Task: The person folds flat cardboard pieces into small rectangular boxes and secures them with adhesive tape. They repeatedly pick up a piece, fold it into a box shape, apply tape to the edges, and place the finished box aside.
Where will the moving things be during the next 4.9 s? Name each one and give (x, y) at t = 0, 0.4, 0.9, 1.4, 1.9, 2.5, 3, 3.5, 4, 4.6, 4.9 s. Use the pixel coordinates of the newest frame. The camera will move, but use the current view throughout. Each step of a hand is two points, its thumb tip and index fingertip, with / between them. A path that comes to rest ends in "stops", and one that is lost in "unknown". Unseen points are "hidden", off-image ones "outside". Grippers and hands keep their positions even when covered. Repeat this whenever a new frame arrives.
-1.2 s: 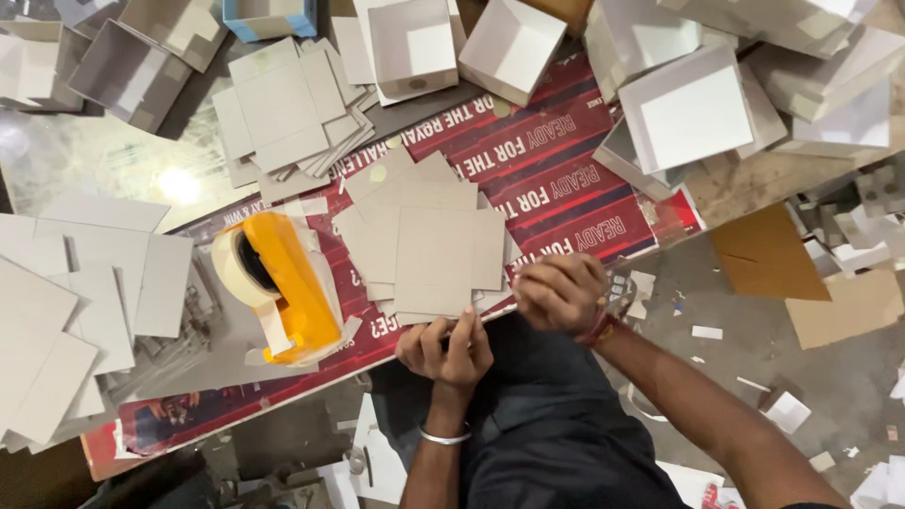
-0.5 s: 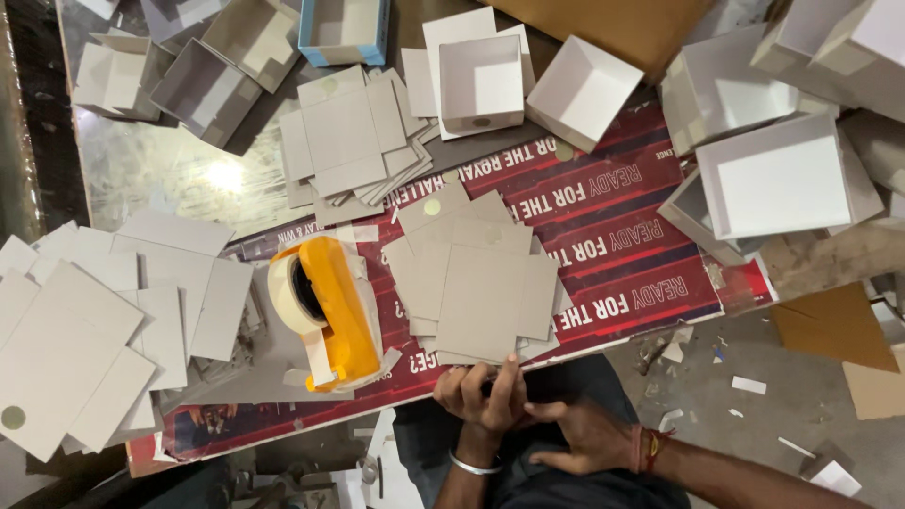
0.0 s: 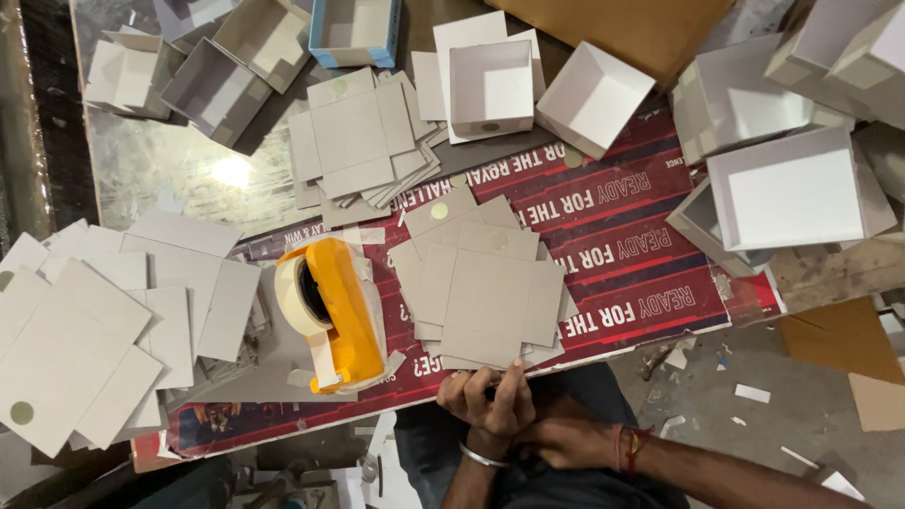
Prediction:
grey cross-shaped cardboard box blank: (489, 296) (489, 296) (488, 296) (500, 317) (491, 305) (501, 301) (509, 344) (550, 387) (517, 405) (559, 381) (520, 435)
left hand: (519, 375)/(519, 361) (519, 371)/(518, 363) (531, 369)/(505, 345) (541, 382)/(507, 341) (500, 372)/(489, 339) (511, 387)/(495, 340) (493, 384)/(489, 354) (484, 422)/(484, 377) (509, 401)/(469, 365) (508, 405)/(503, 386) (465, 448)/(476, 421)
right hand: (522, 458)/(503, 452) (518, 452)/(511, 440) (538, 337)/(548, 316) (533, 334)/(541, 313) (575, 332)/(592, 290) (536, 334)/(548, 304) (589, 426)/(611, 379) (590, 376)/(581, 352) (521, 470)/(545, 387) (594, 384)/(594, 338) (578, 420)/(558, 397)

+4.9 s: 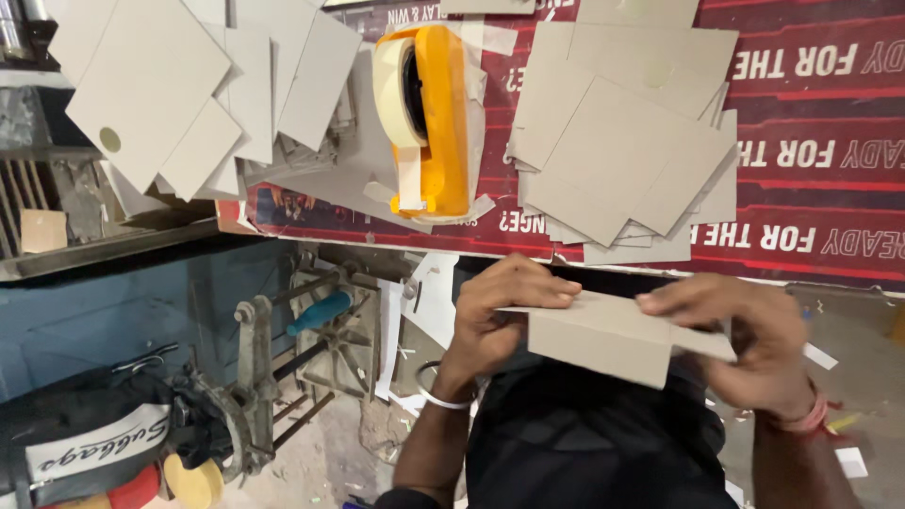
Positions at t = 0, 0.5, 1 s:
grey cross-shaped cardboard box blank: (608, 332) (671, 352) (550, 339)
left hand: (537, 321)/(562, 301) (660, 386)/(589, 306) (535, 300)/(553, 260)
right hand: (676, 339)/(668, 309) (673, 349)/(756, 320) (572, 419)/(575, 359)

